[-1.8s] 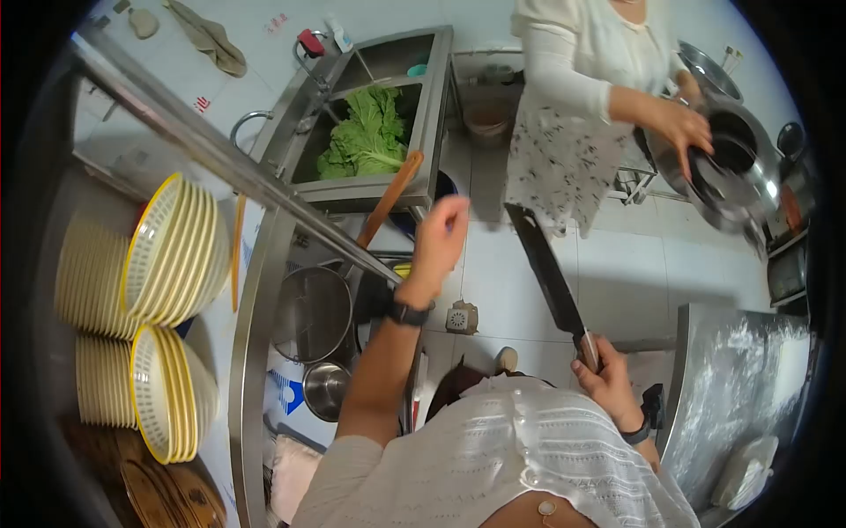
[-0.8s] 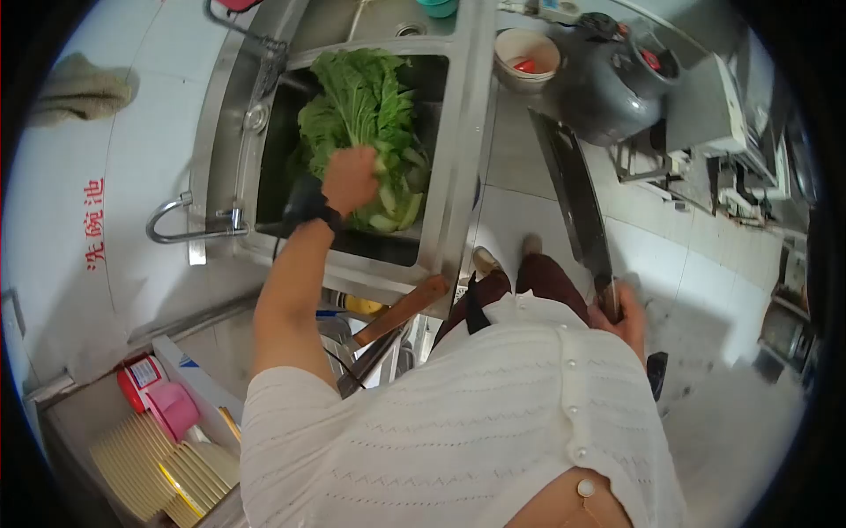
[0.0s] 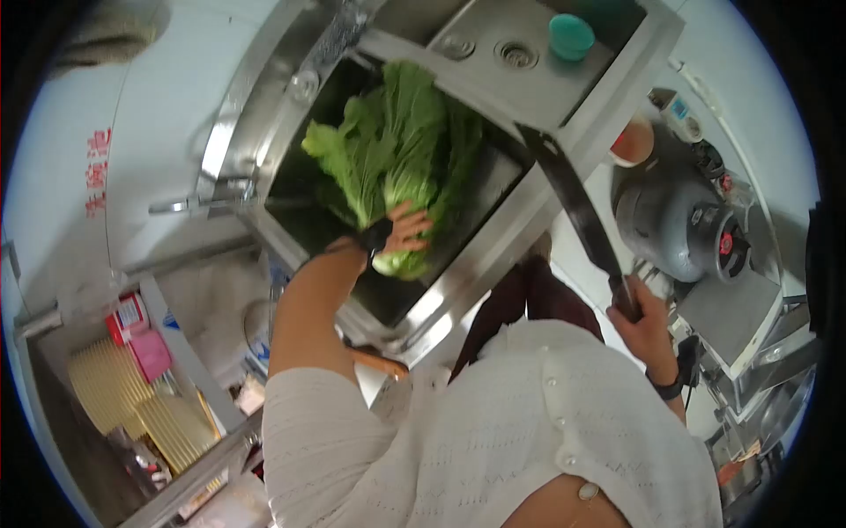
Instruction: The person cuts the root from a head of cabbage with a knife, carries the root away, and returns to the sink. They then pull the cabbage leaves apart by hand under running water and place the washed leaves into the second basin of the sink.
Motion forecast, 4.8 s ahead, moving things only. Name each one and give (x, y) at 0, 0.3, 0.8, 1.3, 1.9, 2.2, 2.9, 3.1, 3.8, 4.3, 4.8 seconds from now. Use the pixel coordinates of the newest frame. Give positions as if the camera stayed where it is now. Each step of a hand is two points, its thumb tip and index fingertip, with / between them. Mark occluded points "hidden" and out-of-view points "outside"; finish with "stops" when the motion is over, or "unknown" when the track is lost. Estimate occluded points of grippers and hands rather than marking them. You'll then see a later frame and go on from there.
cleaver with wooden handle: (575, 205) (596, 212) (584, 216) (596, 163) (603, 84) (561, 38) (560, 36) (571, 45) (566, 47) (551, 40) (573, 49)
leafy cabbage head: (397, 165) (397, 163) (392, 166) (371, 173) (456, 107) (475, 111) (480, 125) (480, 123) (479, 133) stops
left hand: (397, 226)/(424, 235) (400, 235)/(421, 232) (391, 234)/(408, 233) (375, 223)/(398, 177) (478, 82)/(463, 55) (520, 97)/(498, 50) (524, 122)/(494, 61) (525, 124)/(494, 63) (525, 125)/(501, 68) (523, 127)/(496, 69) (521, 128)/(487, 68)
right hand: (611, 312)/(620, 280) (604, 329)/(613, 302) (579, 332)/(590, 318) (623, 286)/(629, 259) (653, 196)/(658, 164) (637, 147)/(643, 113) (613, 104)/(624, 97) (641, 124)/(651, 119) (624, 113)/(636, 113) (598, 95)/(607, 92) (635, 109)/(644, 105)

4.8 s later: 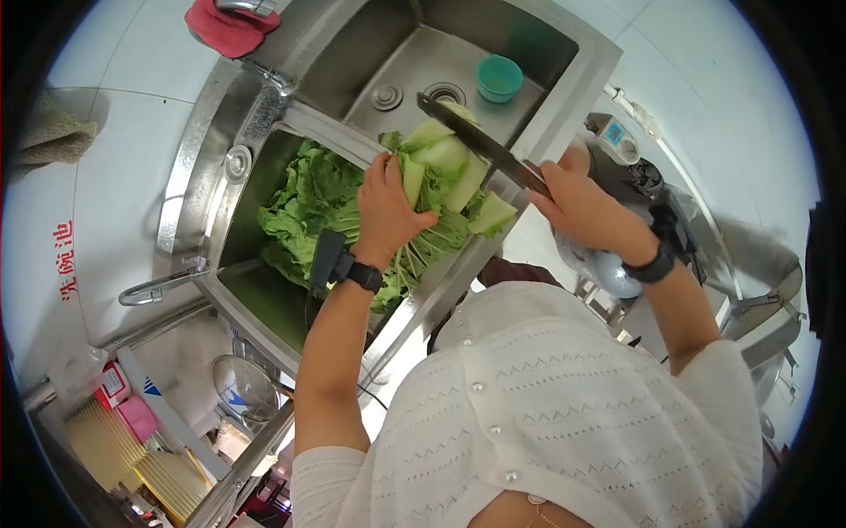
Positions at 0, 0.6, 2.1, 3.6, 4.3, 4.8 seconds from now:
cleaver with wooden handle: (476, 139) (482, 140) (511, 167) (532, 174) (559, 162) (585, 144)
leafy cabbage head: (394, 207) (396, 204) (401, 220) (379, 208) (354, 127) (417, 96)
left hand: (431, 213)/(397, 158) (429, 211)/(396, 158) (425, 246)/(414, 191) (400, 222)/(368, 178) (360, 120)/(342, 66) (371, 178)/(358, 151)
right hand: (536, 197)/(548, 187) (532, 182)/(542, 178) (562, 248)/(564, 217) (551, 253)/(554, 228) (579, 245)/(581, 218) (602, 226)/(600, 204)

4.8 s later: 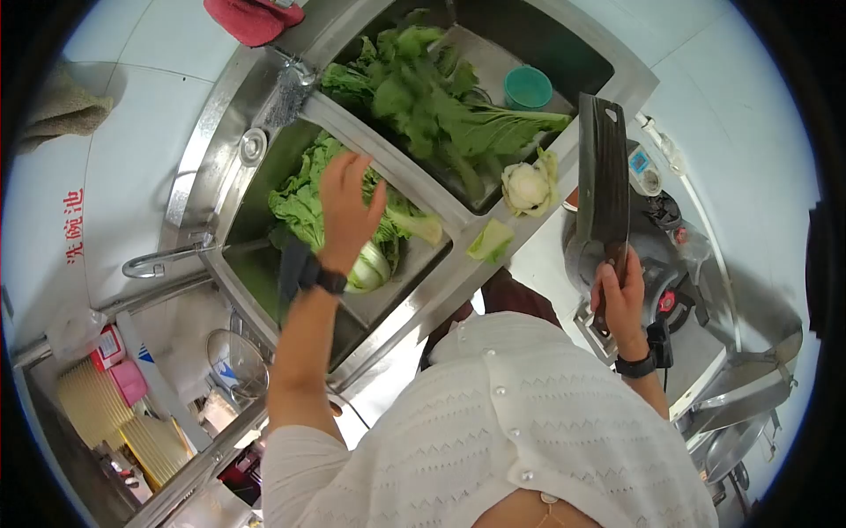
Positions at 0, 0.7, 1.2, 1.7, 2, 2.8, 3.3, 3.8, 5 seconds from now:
cleaver with wooden handle: (604, 178) (614, 172) (639, 182) (613, 170) (522, 180) (283, 431) (264, 431) (340, 336) (493, 238)
cabbage root end: (529, 186) (529, 186) (529, 186) (515, 197) (350, 335) (395, 462) (402, 483) (286, 399) (282, 350)
large loose cabbage leaf: (397, 214) (336, 180) (370, 104) stops
left hand: (379, 185)/(368, 157) (334, 197)/(328, 189) (492, 240)/(489, 214) (514, 233)/(513, 182) (378, 333)/(337, 313) (397, 460)/(394, 458) (404, 479)/(396, 482) (302, 407)/(271, 407) (353, 273)/(350, 256)
right hand: (607, 266)/(610, 243) (616, 259)/(620, 234) (631, 265)/(633, 245) (617, 260)/(621, 237) (559, 277)/(556, 254) (359, 459)/(346, 450) (353, 457)/(318, 451) (425, 405)/(416, 377) (499, 356)/(518, 321)

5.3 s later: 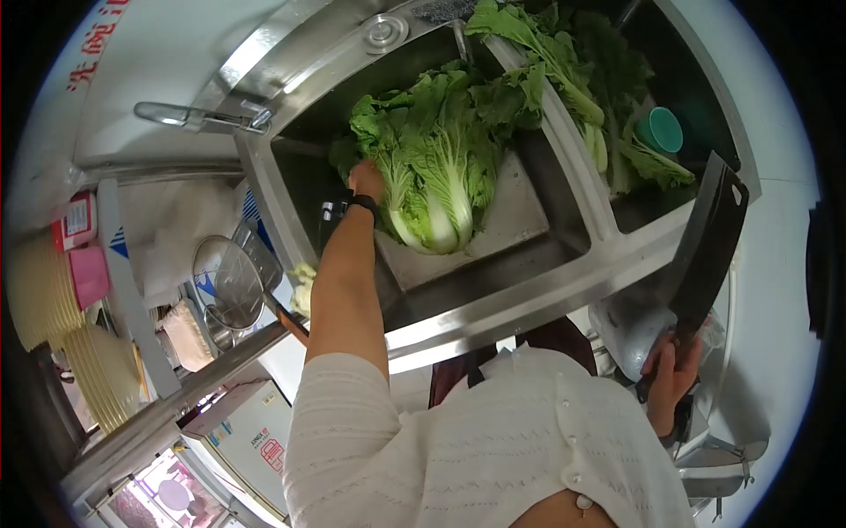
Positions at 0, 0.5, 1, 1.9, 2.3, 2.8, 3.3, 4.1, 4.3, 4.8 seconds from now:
cleaver with wooden handle: (706, 248) (683, 225) (694, 229) (693, 262) (705, 261) (707, 245) (706, 220) (693, 214) (694, 189) (677, 179)
leafy cabbage head: (426, 165) (426, 165) (426, 165) (427, 179) (446, 191) (503, 175) (543, 165) (540, 159) (538, 154) (532, 150)
left hand: (378, 168)/(375, 159) (358, 213)/(356, 209) (423, 232)/(425, 208) (423, 267)/(446, 223) (441, 250)/(466, 194) (549, 208)/(517, 127) (623, 248)/(600, 164) (614, 242)/(606, 160) (611, 234)/(598, 154) (611, 228)/(593, 149)
right hand: (667, 347)/(685, 323) (659, 323)/(677, 296) (668, 329)/(685, 302) (660, 354)/(676, 330) (666, 359)/(685, 331) (672, 361)/(699, 331) (680, 327)/(700, 296) (677, 304)/(686, 286) (681, 271)/(687, 260) (666, 252)/(677, 243)

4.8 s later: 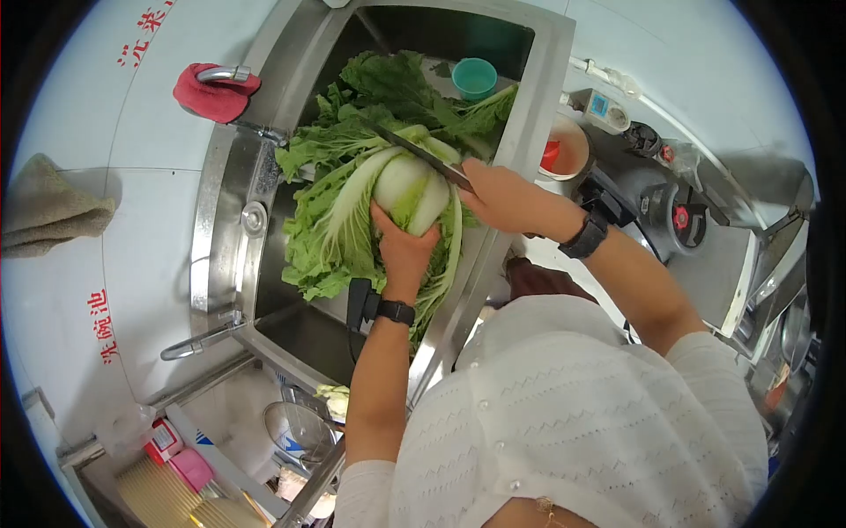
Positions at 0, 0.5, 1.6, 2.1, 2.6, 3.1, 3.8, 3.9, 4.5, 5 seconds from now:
cleaver with wooden handle: (420, 153) (419, 153) (490, 152) (552, 108) (610, 113) (618, 123) (440, 95) (395, 152) (360, 369) outside
leafy cabbage head: (381, 211) (379, 213) (379, 234) (343, 290) (359, 272) stops
cabbage root end: (336, 401) (336, 401) (336, 401) (336, 401) (336, 401) (336, 401) (336, 401) (334, 404) (323, 422) outside
cabbage root end: hidden hidden (477, 169) (477, 169) (477, 169) (437, 208) (345, 304) (327, 374) (334, 411) outside
left hand: (435, 221)/(371, 196) (438, 223)/(374, 195) (398, 262)/(339, 236) (348, 309)/(318, 274) (471, 186)/(465, 173) (484, 169)/(481, 169) (335, 327)/(324, 321) (323, 387)/(316, 383) (341, 429)/(335, 430) outside
right hand: (467, 200)/(474, 182) (457, 191)/(466, 176) (537, 205)/(539, 201) (594, 171)/(588, 168) (637, 183)/(633, 170) (638, 180)/(636, 177) (540, 172)/(532, 160) (504, 210)/(498, 199) (475, 389)/(456, 367) (447, 526)/(429, 522)

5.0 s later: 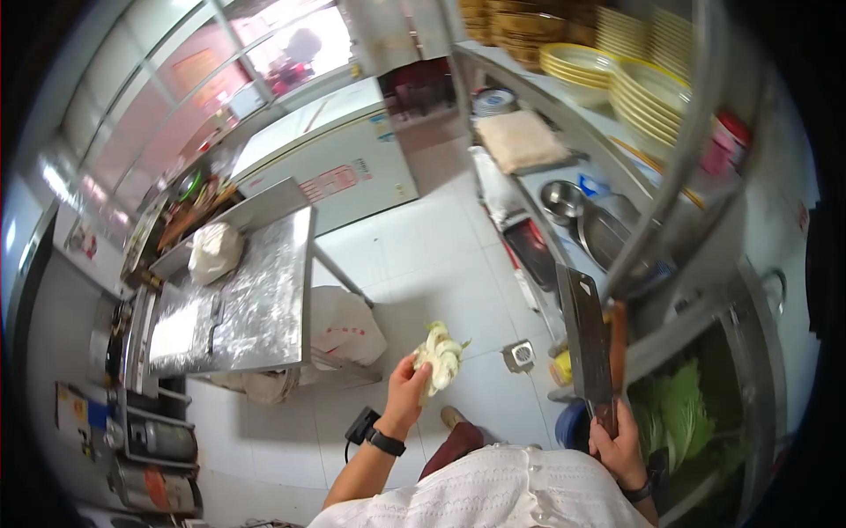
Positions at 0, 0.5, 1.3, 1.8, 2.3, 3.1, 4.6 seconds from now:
cleaver with wooden handle: (586, 339) (414, 220) (383, 102) (353, 92) (278, 114) (213, 162) hidden
cabbage root end: (434, 346) (336, 302) (371, 132) (339, 117) (274, 153) (219, 214) (162, 296)
cabbage root end: (442, 362) (349, 315) (380, 140) (347, 122) (281, 159) (224, 216) (165, 297)
left hand: (430, 367)/(430, 355) (331, 315)/(333, 311) (369, 135)/(370, 137) (338, 121)/(337, 122) (275, 155)/(274, 159) (218, 214)/(218, 218) (161, 296)/(163, 297)
right hand: (594, 429)/(600, 404) (429, 282)/(434, 266) (392, 117)/(396, 111) (359, 103)/(362, 96) (292, 113)/(287, 112) (220, 163)/(218, 162) (154, 236)/(154, 237)

